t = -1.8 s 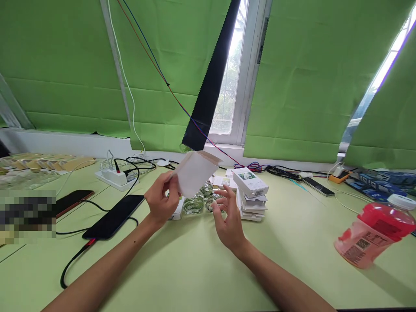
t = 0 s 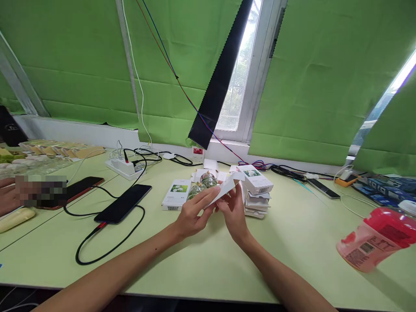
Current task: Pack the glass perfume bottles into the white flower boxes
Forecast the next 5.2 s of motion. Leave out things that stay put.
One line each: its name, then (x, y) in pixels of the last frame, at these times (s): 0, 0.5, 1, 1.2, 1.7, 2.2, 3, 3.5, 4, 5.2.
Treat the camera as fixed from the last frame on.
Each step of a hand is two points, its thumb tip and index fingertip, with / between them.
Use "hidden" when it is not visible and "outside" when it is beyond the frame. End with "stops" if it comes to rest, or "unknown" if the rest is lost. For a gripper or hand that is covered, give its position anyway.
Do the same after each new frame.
right hand: (217, 199)/(226, 182) (215, 202)/(225, 182) (217, 202)/(226, 181) (216, 204)/(224, 183) (217, 200)/(226, 182) (221, 196)/(230, 182) (216, 197)/(232, 179) (215, 199)/(231, 180) (215, 199)/(231, 180) (221, 198)/(245, 174)

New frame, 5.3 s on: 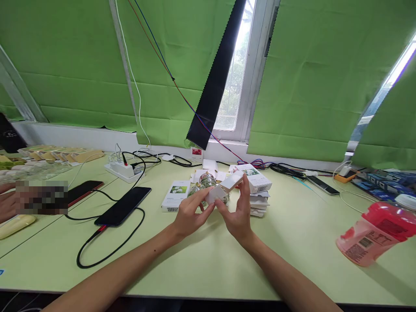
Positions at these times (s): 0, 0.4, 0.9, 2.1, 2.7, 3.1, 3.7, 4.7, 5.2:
white cardboard box: (222, 187) (222, 186) (222, 186) (218, 186) (214, 188) (214, 188) stops
left hand: (213, 201)/(215, 189) (213, 201)/(215, 187) (212, 201)/(216, 188) (207, 194)/(209, 180) (198, 187)/(203, 180) (198, 188)/(203, 182) (204, 195)/(208, 181) stops
right hand: (217, 199)/(242, 174) (216, 197)/(242, 174) (217, 198)/(240, 176) (214, 199)/(236, 174) (213, 202)/(227, 175) (212, 202)/(225, 175) (213, 200)/(228, 174) stops

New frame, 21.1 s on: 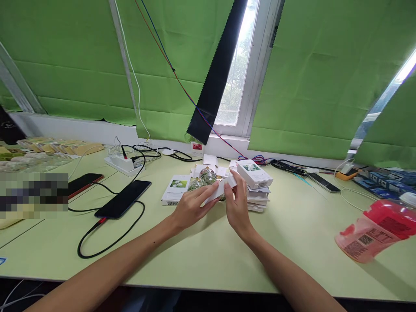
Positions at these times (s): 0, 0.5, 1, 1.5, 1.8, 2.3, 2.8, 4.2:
white cardboard box: (219, 189) (218, 184) (215, 180) (214, 180) (214, 180) (220, 175) (216, 179) (201, 173)
left hand: (216, 198)/(222, 183) (209, 190)/(215, 178) (205, 187)/(213, 176) (205, 187)/(217, 179) (206, 188)/(213, 178) (200, 185)/(200, 182) (211, 196)/(216, 195) (207, 186)/(206, 182)
right hand: (227, 183)/(229, 171) (225, 183)/(226, 171) (217, 189)/(222, 173) (225, 190)/(215, 176) (226, 189)/(217, 175) (225, 185)/(227, 174) (221, 189)/(222, 177) (208, 201)/(205, 178)

